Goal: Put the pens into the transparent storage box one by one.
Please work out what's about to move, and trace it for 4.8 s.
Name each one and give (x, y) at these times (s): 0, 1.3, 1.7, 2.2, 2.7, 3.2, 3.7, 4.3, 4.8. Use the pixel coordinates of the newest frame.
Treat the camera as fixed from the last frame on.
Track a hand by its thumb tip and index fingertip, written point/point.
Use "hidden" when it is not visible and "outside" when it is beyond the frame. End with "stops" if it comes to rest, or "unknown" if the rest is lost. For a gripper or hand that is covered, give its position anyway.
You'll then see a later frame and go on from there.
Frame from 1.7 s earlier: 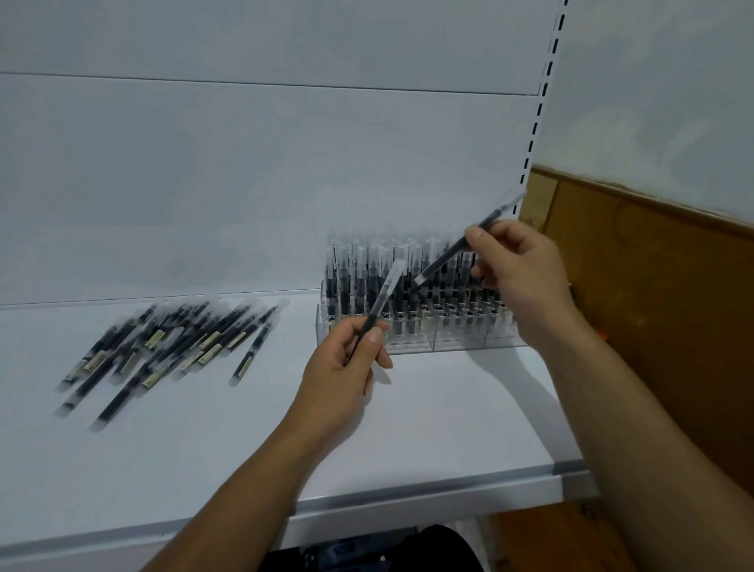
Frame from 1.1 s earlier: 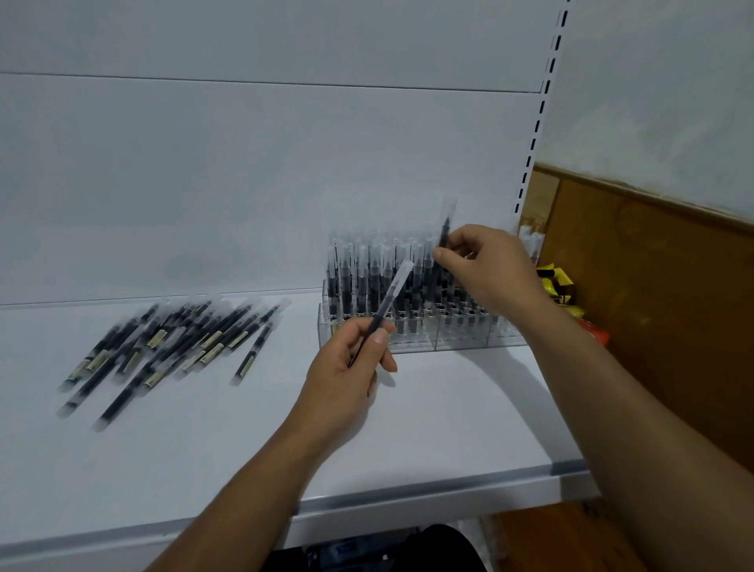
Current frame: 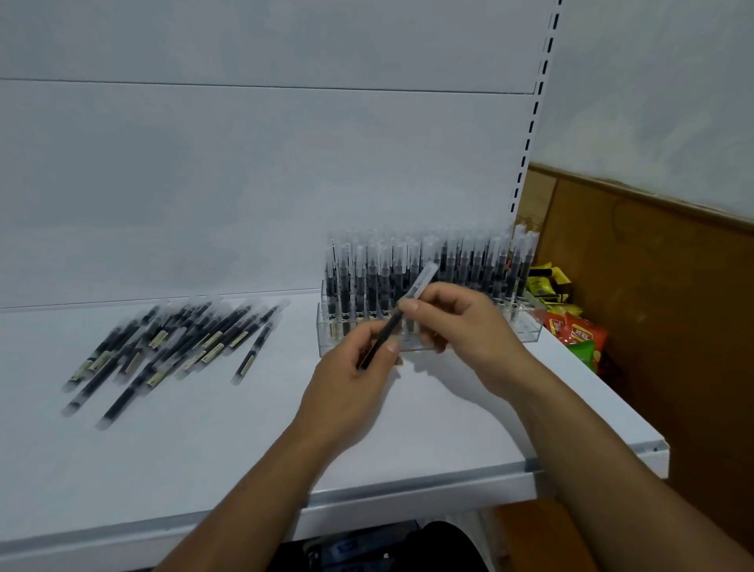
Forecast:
black gel pen: (398, 315) (439, 281) hidden hidden hidden hidden hidden hidden hidden
black gel pen: (257, 346) (257, 346) (257, 346) (251, 350) (246, 355) (240, 360) (226, 342) (268, 298) (471, 273)
black gel pen: (135, 386) (135, 386) (135, 386) (146, 382) (156, 378) (166, 375) (162, 333) (215, 267) (409, 261)
black gel pen: hidden hidden hidden hidden hidden hidden (139, 373) (198, 336) (379, 326)
left hand: (397, 338)/(405, 330) (395, 358)/(384, 312) (360, 351)/(358, 313) (166, 364)/(158, 331) (167, 366)/(165, 351) (177, 372)/(145, 382) (153, 351)/(145, 369) (210, 321)/(222, 325) (389, 320)/(398, 322)
right hand: (406, 303)/(409, 317) (433, 276)/(444, 284) (435, 285)/(445, 291) (199, 361)/(212, 328) (231, 363)/(215, 350) (235, 369)/(233, 366) (219, 341)/(225, 327) (263, 312)/(266, 305) (465, 276)/(469, 271)

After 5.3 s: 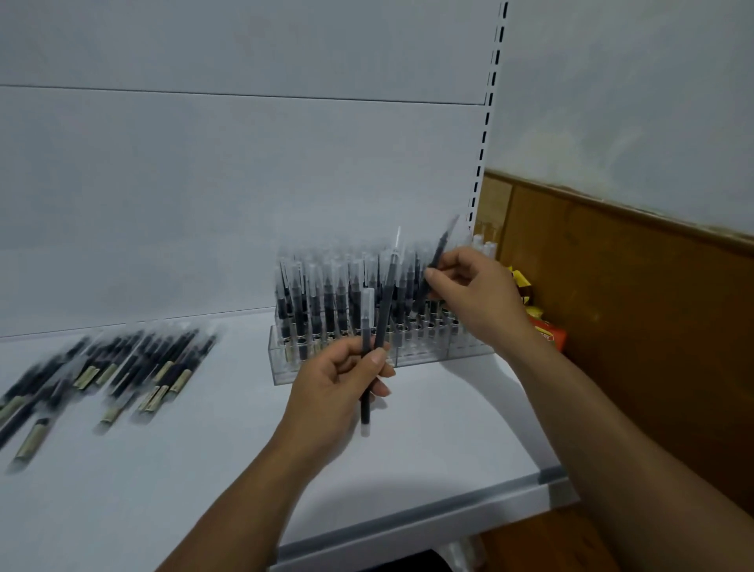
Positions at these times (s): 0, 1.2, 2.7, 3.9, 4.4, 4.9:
black gel pen: (389, 289) (406, 302) hidden hidden hidden hidden
black gel pen: (366, 354) (378, 362) (380, 356) (451, 292) hidden hidden
left hand: (378, 355)/(387, 349) (390, 365)/(399, 359) (388, 364)/(397, 357) (390, 380)/(370, 333) (379, 383)/(367, 333) (133, 401)/(129, 370)
right hand: (427, 269)/(430, 269) (413, 294)/(405, 302) (421, 307)/(422, 315) (435, 286)/(444, 289) (434, 294)/(447, 308) (181, 381)/(186, 378)

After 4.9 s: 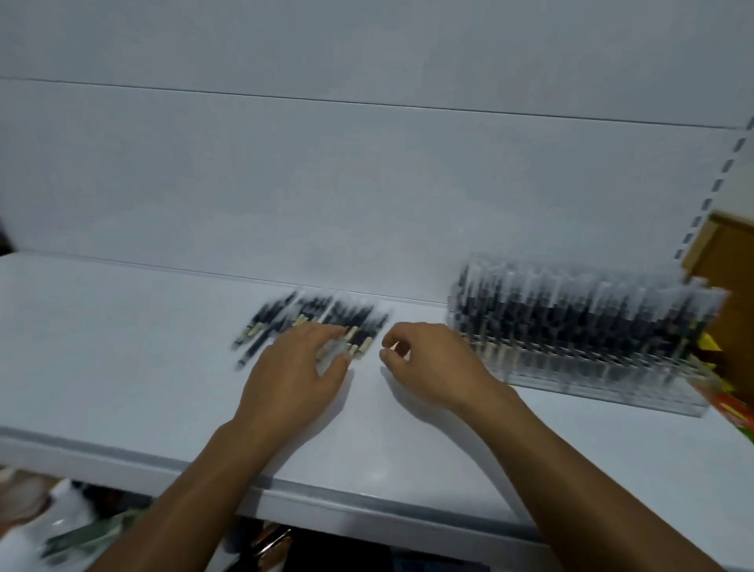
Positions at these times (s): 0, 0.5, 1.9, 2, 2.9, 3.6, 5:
black gel pen: hidden (353, 341) (358, 355) (358, 354) (361, 360) (460, 331) (653, 336)
black gel pen: hidden hidden (269, 325) (268, 323) (317, 287) (410, 302) (635, 371)
black gel pen: hidden hidden (261, 328) (260, 327) (309, 304) (401, 323) (619, 380)
left hand: (350, 350)/(345, 325) (267, 314)/(253, 303) (274, 336)/(267, 332) (273, 335)/(267, 333) (322, 315)/(317, 315) (416, 332)/(415, 324) (636, 406)/(645, 388)
right hand: (381, 345)/(380, 344) (343, 326)/(355, 332) (346, 346)/(354, 345) (343, 347)/(354, 344) (349, 365)/(363, 357) (448, 345)/(461, 316) (642, 343)/(652, 343)

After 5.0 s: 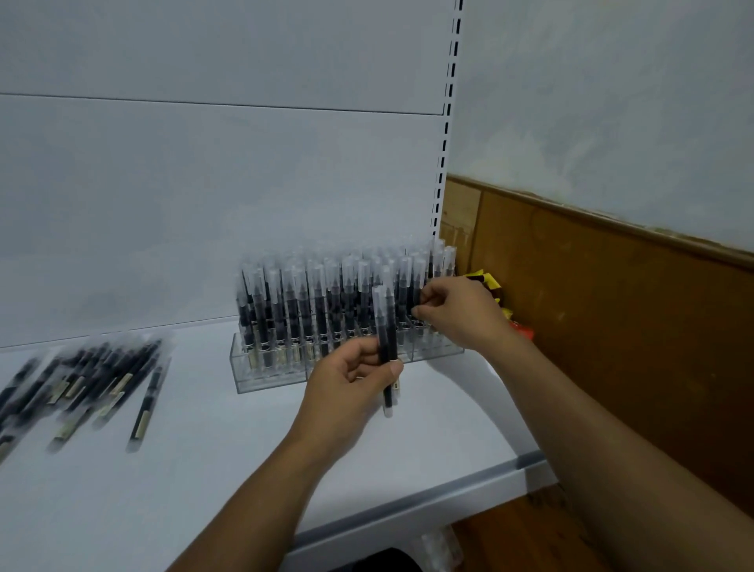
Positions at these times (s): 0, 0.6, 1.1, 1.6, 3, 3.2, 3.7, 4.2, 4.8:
black gel pen: (392, 336) (412, 313) (440, 267) (434, 298) hidden hidden hidden hidden hidden
black gel pen: (383, 348) (385, 349) (387, 348) (388, 350) (446, 280) (443, 291) hidden hidden hidden
black gel pen: (148, 403) (148, 403) (148, 403) (148, 403) (148, 403) (148, 403) (148, 403) (148, 403) (134, 391)
left hand: (400, 366)/(401, 348) (401, 364)/(404, 350) (401, 363)/(405, 350) (401, 364)/(405, 350) (380, 365)/(361, 326) (380, 364)/(361, 325) (339, 369)/(330, 326) outside/(3, 383) (2, 388)/outside
right hand: (410, 306)/(416, 303) (413, 308)/(412, 313) (437, 266)/(437, 268) (428, 305)/(431, 305) (438, 272)/(445, 277) (434, 292)/(443, 298) (406, 307)/(411, 313) (130, 389)/(159, 395) (121, 377)/(134, 389)

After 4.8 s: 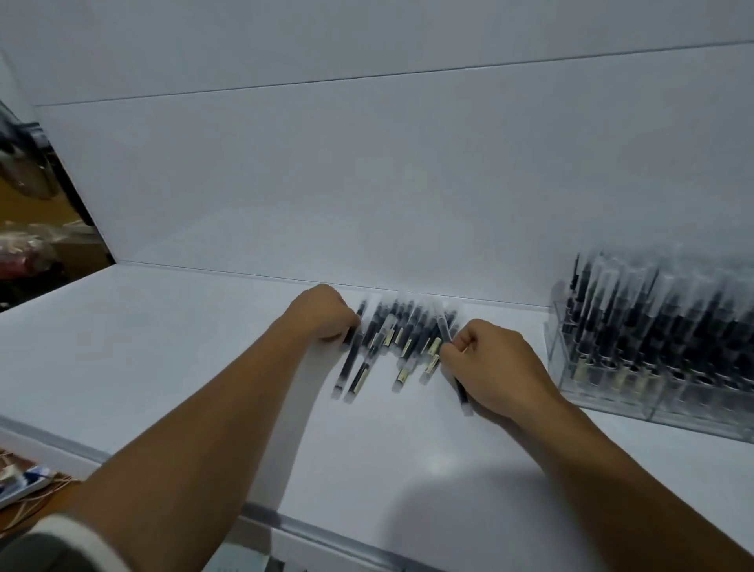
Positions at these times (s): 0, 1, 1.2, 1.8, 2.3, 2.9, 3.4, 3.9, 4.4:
black gel pen: (454, 360) (444, 366) (443, 363) (663, 366) outside outside hidden hidden hidden
black gel pen: (351, 357) (347, 358) (341, 350) (607, 351) outside outside outside outside (639, 304)
black gel pen: (355, 321) (339, 361) (332, 354) (597, 352) outside outside outside outside (530, 338)
left hand: (356, 320)/(344, 327) (357, 355)/(344, 358) (342, 353)/(329, 355) (617, 371)/(616, 372) outside outside outside outside (546, 348)/(551, 343)
right hand: (451, 344)/(456, 358) (439, 348)/(443, 358) (435, 342)/(440, 351) (655, 364)/(679, 372) outside outside outside outside (643, 302)/(650, 301)

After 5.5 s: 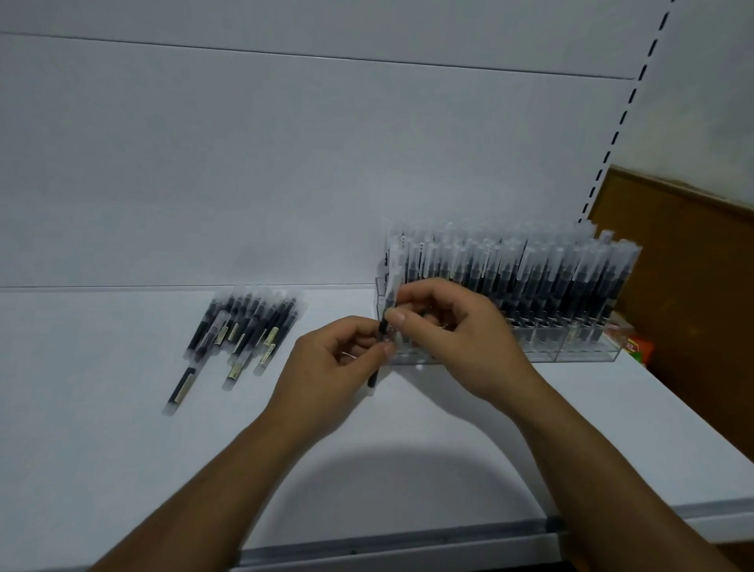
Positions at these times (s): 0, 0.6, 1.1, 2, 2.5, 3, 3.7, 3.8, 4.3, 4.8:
black gel pen: (383, 330) (437, 276) (419, 297) hidden hidden hidden hidden hidden hidden hidden
black gel pen: hidden hidden hidden (282, 336) (284, 335) (268, 307) (471, 313) (473, 287) (439, 284) hidden
pair of black gel pens: hidden hidden hidden hidden (192, 339) (211, 299) (410, 340) stops
left hand: (392, 346)/(398, 336) (402, 359)/(387, 307) (400, 359)/(386, 305) (221, 330)/(188, 344) (203, 329)/(198, 336) (218, 288)/(228, 293) (414, 374)/(423, 365) (420, 375)/(424, 366) (413, 372)/(418, 361) (413, 372)/(419, 361)
right hand: (392, 313)/(393, 302) (447, 245)/(457, 246) (413, 285)/(428, 287) (273, 329)/(294, 341) (282, 338)/(300, 351) (264, 304)/(268, 304) (470, 313)/(472, 310) (471, 290)/(472, 289) (432, 276)/(442, 274) (436, 312)/(431, 316)

